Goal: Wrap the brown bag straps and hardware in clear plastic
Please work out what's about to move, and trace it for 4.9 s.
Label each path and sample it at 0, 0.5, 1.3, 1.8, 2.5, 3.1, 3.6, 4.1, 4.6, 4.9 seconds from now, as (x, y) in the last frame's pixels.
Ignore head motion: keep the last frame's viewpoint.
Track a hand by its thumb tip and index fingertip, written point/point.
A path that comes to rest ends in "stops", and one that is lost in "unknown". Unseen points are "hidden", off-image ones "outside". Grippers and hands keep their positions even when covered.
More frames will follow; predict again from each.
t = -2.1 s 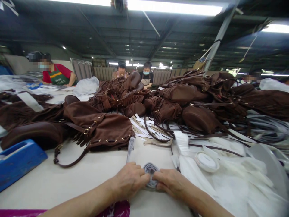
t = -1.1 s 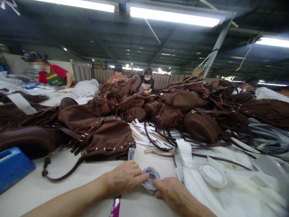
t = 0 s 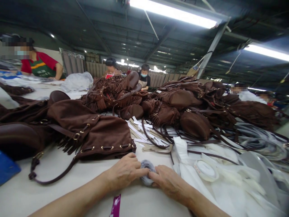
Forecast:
coiled strap in clear plastic: (147, 172) (141, 146) (133, 144) (144, 146) (144, 159) (148, 163) (150, 161) (142, 156) (118, 131) (124, 135)
white paper strip with tan backing: hidden hidden hidden hidden hidden hidden hidden hidden (138, 123) (150, 130)
left hand: (142, 174)/(144, 176) (139, 153)/(140, 153) (131, 146)/(135, 144) (141, 156)/(142, 157) (142, 162)/(141, 160) (147, 168)/(147, 167) (144, 165)/(149, 167) (139, 164)/(144, 158) (112, 130)/(117, 129) (117, 134)/(124, 133)
right hand: (153, 183)/(152, 179) (149, 148)/(148, 150) (138, 142)/(135, 146) (141, 150)/(139, 150) (142, 164)/(139, 160) (146, 171)/(143, 166) (147, 170)/(144, 165) (143, 160)/(138, 161) (139, 130)/(136, 131) (150, 136)/(148, 138)

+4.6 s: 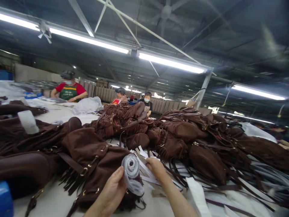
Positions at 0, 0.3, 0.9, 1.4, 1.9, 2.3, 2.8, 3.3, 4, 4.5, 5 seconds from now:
coiled strap in clear plastic: (131, 167) (139, 174) (150, 197) (149, 192) (154, 197) (159, 206) (157, 205) (157, 208) (156, 210) (156, 210) (159, 216)
white paper strip with tan backing: (149, 156) (165, 168) (162, 187) (159, 186) outside outside outside outside outside outside outside
left hand: (126, 166)/(131, 164) (132, 172)/(138, 170) (148, 193)/(155, 193) (147, 192)/(153, 193) (152, 199)/(157, 200) (159, 213)/(159, 216) (156, 206)/(158, 205) (155, 204)/(157, 201) (154, 203)/(155, 204) (157, 208)/(153, 212) (158, 214)/outside
right hand: (149, 165)/(146, 165) (165, 177)/(163, 178) (164, 202)/(156, 189) (158, 198)/(154, 188) (161, 205)/(161, 208) outside outside outside outside outside outside

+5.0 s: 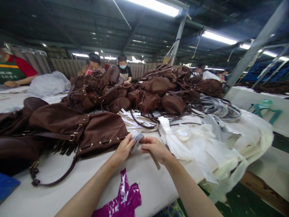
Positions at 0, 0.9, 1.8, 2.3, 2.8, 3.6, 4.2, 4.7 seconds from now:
coiled strap in clear plastic: (137, 140) (143, 144) (144, 148) (144, 150) (145, 151) (146, 152) (146, 146) (146, 147)
white paper strip with tan backing: (154, 159) (151, 157) (141, 144) (145, 157) (148, 159) (148, 155) (147, 145) (146, 147)
left hand: (136, 140)/(135, 143) (140, 149)/(141, 150) (142, 152)/(142, 152) (144, 156)/(144, 137) (144, 155)/(147, 156) (145, 158)/(146, 157) (145, 151)/(146, 143) (143, 151)/(144, 149)
right hand: (141, 147)/(141, 144) (145, 150)/(146, 141) (153, 164)/(150, 153) (152, 158)/(147, 160) (155, 158)/(147, 160) (150, 154)/(148, 151) (143, 137)/(147, 140) (143, 140)/(143, 143)

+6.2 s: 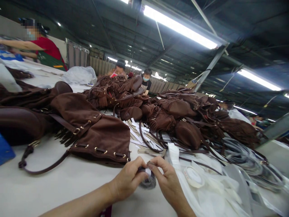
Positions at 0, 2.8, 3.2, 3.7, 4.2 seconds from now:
coiled strap in clear plastic: (146, 178) hidden (151, 171) (148, 170) (148, 169)
right hand: (150, 164)/(149, 171) outside (161, 195)/(163, 203) (148, 179)/(155, 192) (149, 178)/(154, 190)

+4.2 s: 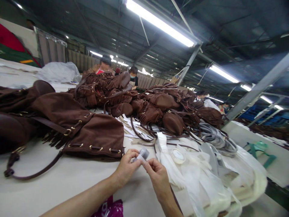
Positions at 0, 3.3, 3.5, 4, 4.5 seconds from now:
coiled strap in clear plastic: (142, 156) (146, 166) (145, 169) (145, 174) (147, 176)
white paper strip with tan backing: (141, 159) (148, 168) (146, 170) (150, 177) (150, 179)
right hand: (143, 161)/(148, 171) (149, 176)/(147, 170) (149, 173)/(149, 172) (153, 180)/(152, 177) (155, 182)/(152, 178)

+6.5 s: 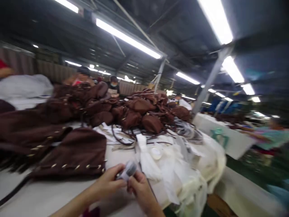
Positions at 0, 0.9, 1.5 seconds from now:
coiled strap in clear plastic: (128, 171) (119, 198) (120, 158)
white paper strip with tan backing: (126, 176) (121, 204) (116, 160)
brown bucket bag with gold eyelets: (77, 154) (76, 159) (80, 143)
left hand: (120, 191)/(124, 184) (54, 179)/(69, 160) (68, 168)/(75, 159)
right hand: (124, 178)/(122, 178) (124, 204)/(113, 188) (142, 162)/(137, 162)

